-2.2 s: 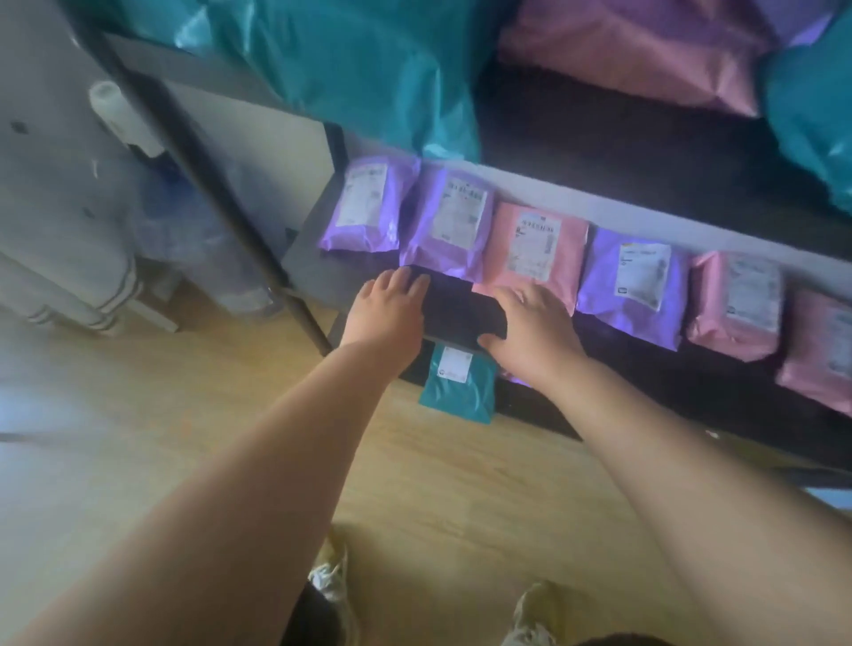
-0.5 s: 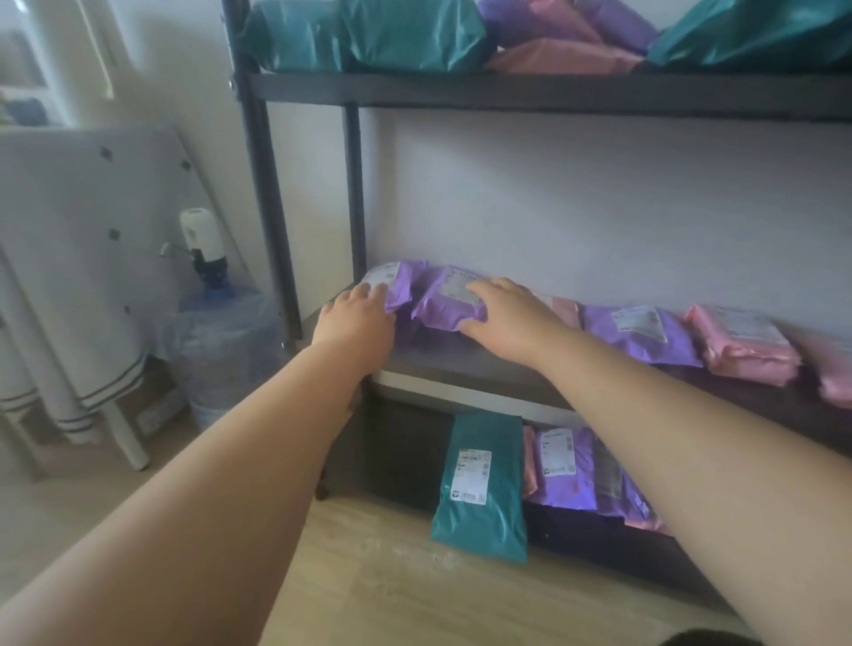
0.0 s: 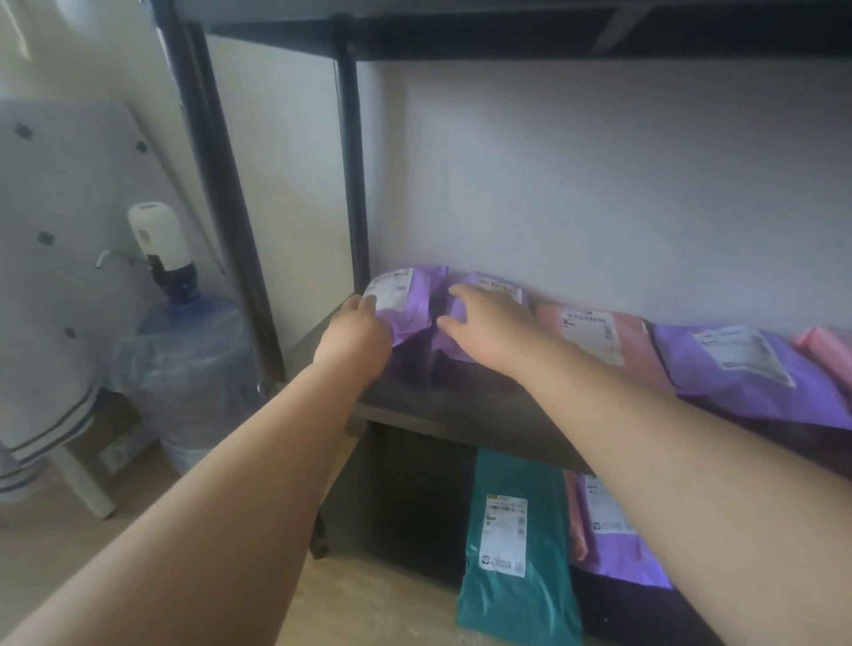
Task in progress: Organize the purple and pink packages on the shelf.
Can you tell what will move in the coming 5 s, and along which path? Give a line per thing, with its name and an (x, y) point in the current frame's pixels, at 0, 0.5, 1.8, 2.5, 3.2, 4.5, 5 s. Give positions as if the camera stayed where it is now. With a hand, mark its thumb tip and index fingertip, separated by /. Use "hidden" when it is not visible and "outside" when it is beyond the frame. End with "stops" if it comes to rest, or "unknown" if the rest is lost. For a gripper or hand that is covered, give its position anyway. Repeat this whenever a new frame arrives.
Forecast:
purple mailer package: (403, 301) (401, 304) (503, 360) (451, 319) (389, 310) stops
purple mailer package: (482, 306) (482, 306) (482, 306) (482, 306) (482, 306) (491, 321) (489, 290)
left hand: (377, 319)/(372, 298) (367, 308)/(354, 309) (485, 387)/(482, 368) (436, 339)/(437, 341) (352, 312)/(353, 326) (458, 335)/(455, 313) (474, 301)/(465, 308)
right hand: (444, 315)/(454, 293) (422, 307)/(428, 325) (533, 337)/(527, 332) (497, 348)/(494, 337) (413, 320)/(401, 322) (512, 328)/(507, 325) (519, 332)/(509, 313)

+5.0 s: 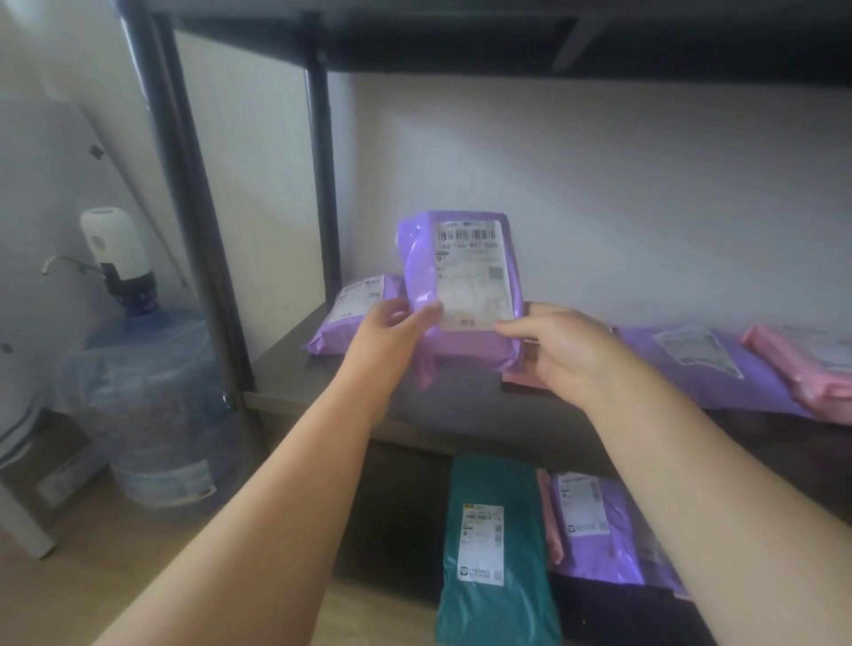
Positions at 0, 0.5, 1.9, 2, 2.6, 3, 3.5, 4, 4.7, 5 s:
purple mailer package: (462, 290) (482, 310) (530, 380) (516, 364) (466, 312) (440, 321) (450, 322) stops
flat pink mailer package: (526, 373) (526, 373) (526, 373) (526, 373) (526, 373) (526, 373) (526, 373) (568, 351) (606, 335) (623, 340)
left hand: (448, 299)/(439, 308) (471, 337)/(471, 338) (479, 313)/(482, 327) (460, 310)/(462, 318) (411, 317)/(413, 289) (379, 347)/(380, 316) (449, 329)/(461, 299) (527, 360)/(522, 361) (566, 372)/(567, 354) (571, 377)/(565, 360)
right hand: (492, 331)/(482, 313) (524, 330)/(515, 322) (615, 290)/(600, 303) (584, 291)/(558, 317) (490, 340)/(487, 324) (456, 332)/(464, 331) (557, 317)/(563, 314) (603, 385)/(596, 362) (648, 367)/(660, 344) (649, 378)/(653, 350)

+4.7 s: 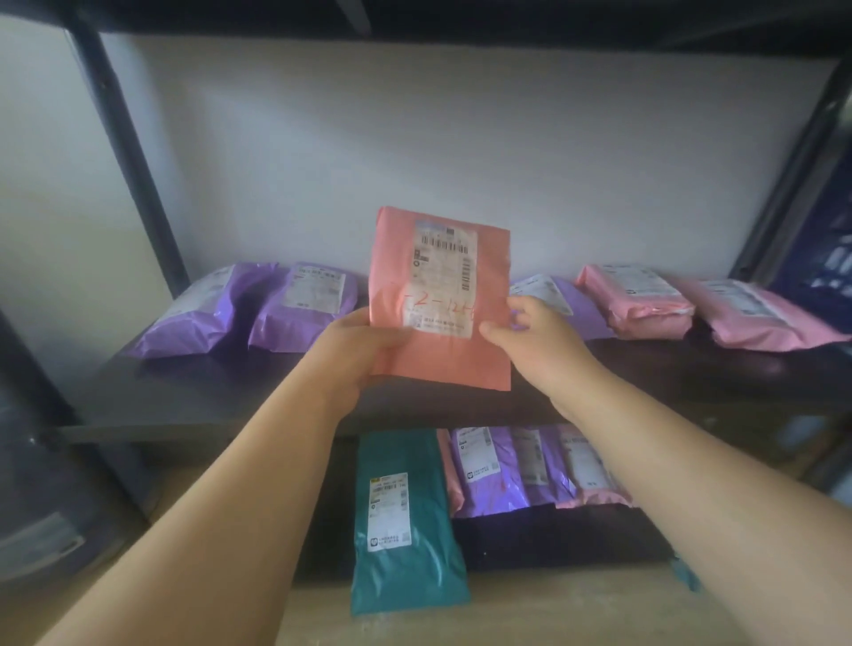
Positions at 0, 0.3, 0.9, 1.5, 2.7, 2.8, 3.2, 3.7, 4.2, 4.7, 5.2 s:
flat pink mailer package: (441, 297) (451, 302) (413, 284) (429, 322) (405, 327) stops
purple mailer package: (559, 304) (559, 304) (559, 304) (559, 304) (534, 311) (536, 312) (548, 305) (552, 275) (563, 266) (546, 316) (537, 309)
left hand: (412, 338)/(414, 320) (409, 343)/(407, 327) (375, 327)/(373, 312) (371, 337)/(375, 311) unknown
right hand: (481, 321)/(493, 297) (482, 330)/(485, 304) (464, 342)/(465, 327) (486, 348)/(473, 324) (580, 326)/(582, 312) (582, 323)/(584, 313) (599, 328)/(594, 308) (583, 325)/(583, 304) (581, 332)/(583, 318) (582, 343)/(592, 306) (597, 332)/(602, 298)

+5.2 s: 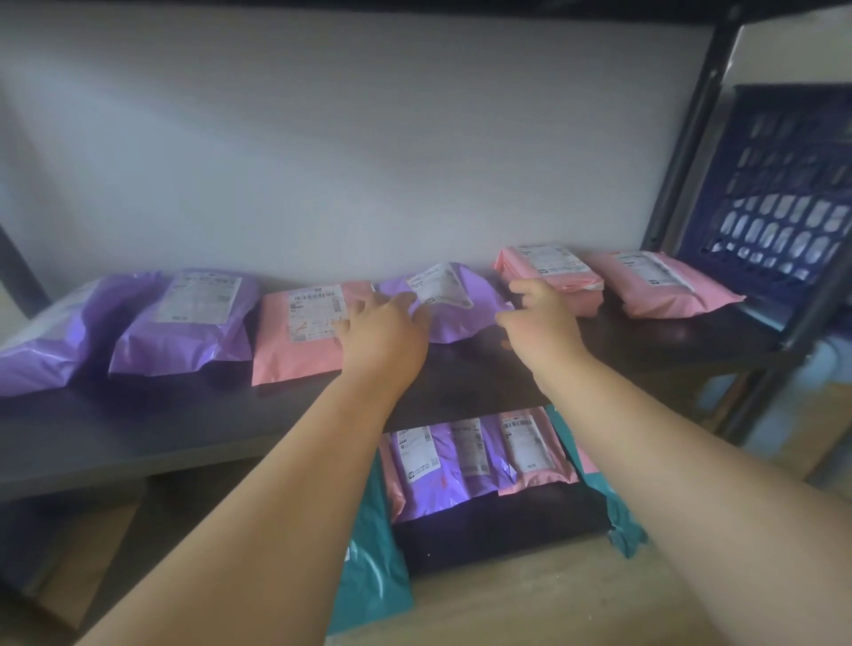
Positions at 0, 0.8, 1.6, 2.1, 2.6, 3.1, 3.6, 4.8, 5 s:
boxy pink mailer package: (550, 276) (550, 276) (574, 280) (594, 221) (593, 208) (573, 227) (543, 274) (551, 270) (551, 270)
pink mailer package: (660, 282) (660, 282) (660, 282) (660, 282) (660, 282) (660, 282) (660, 282) (643, 287) (648, 296)
left hand: (422, 302)/(412, 295) (540, 277)/(534, 272) (568, 275)/(562, 288) (592, 260)/(586, 269) (578, 272)/(560, 250) (554, 251)/(533, 268) (529, 292)/(513, 289) (652, 300)/(641, 285) (657, 298)/(649, 303)
right hand: (505, 316)/(510, 280) (632, 276)/(628, 266) (619, 271)/(603, 288) (628, 270)/(632, 248) (611, 279)/(611, 240) (597, 272)/(603, 243) (578, 282)/(573, 268) (716, 282)/(719, 278) (705, 288)/(716, 286)

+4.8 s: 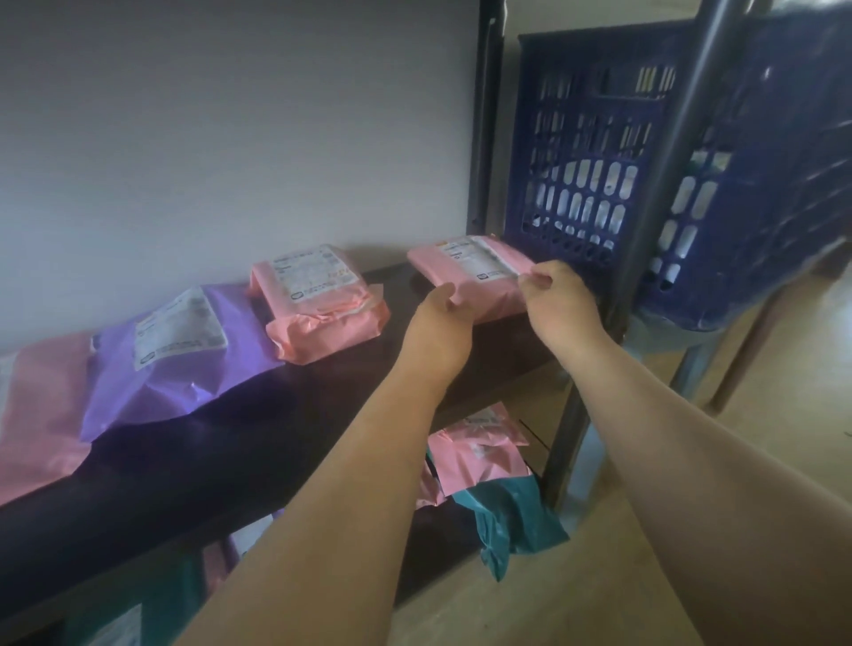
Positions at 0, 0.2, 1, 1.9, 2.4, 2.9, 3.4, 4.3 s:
pink mailer package: (477, 274) (479, 286) (394, 245) (335, 282) (388, 336) (340, 295) (484, 248) (454, 278)
left hand: (458, 304)/(451, 285) (459, 304)/(457, 307) (411, 288)/(405, 263) (291, 220)/(324, 220) (337, 262)/(353, 271) (274, 231)/(277, 267) (369, 291)/(388, 268) (369, 316)/(373, 256)
right hand: (525, 271)/(532, 263) (514, 280)/(526, 275) (452, 292)/(452, 254) (417, 327)/(407, 274) (462, 233)/(441, 237) (445, 327)/(422, 303) (510, 281)/(532, 248) (482, 288)/(530, 228)

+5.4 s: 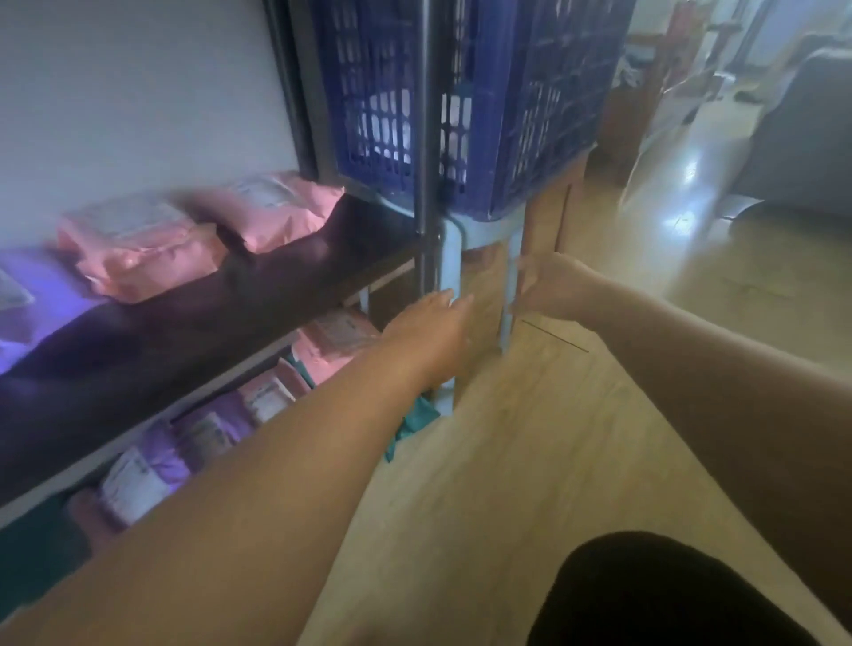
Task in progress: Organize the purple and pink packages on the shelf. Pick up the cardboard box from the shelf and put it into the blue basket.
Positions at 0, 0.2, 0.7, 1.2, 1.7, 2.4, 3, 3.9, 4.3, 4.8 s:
left hand: (463, 331)/(469, 290) (474, 341)/(487, 323) (481, 343)/(490, 337) (513, 213)/(519, 219) outside unknown
right hand: (514, 303)/(512, 281) (521, 351)/(524, 310) (519, 369)/(524, 335) (579, 245)/(568, 226) outside outside outside unknown

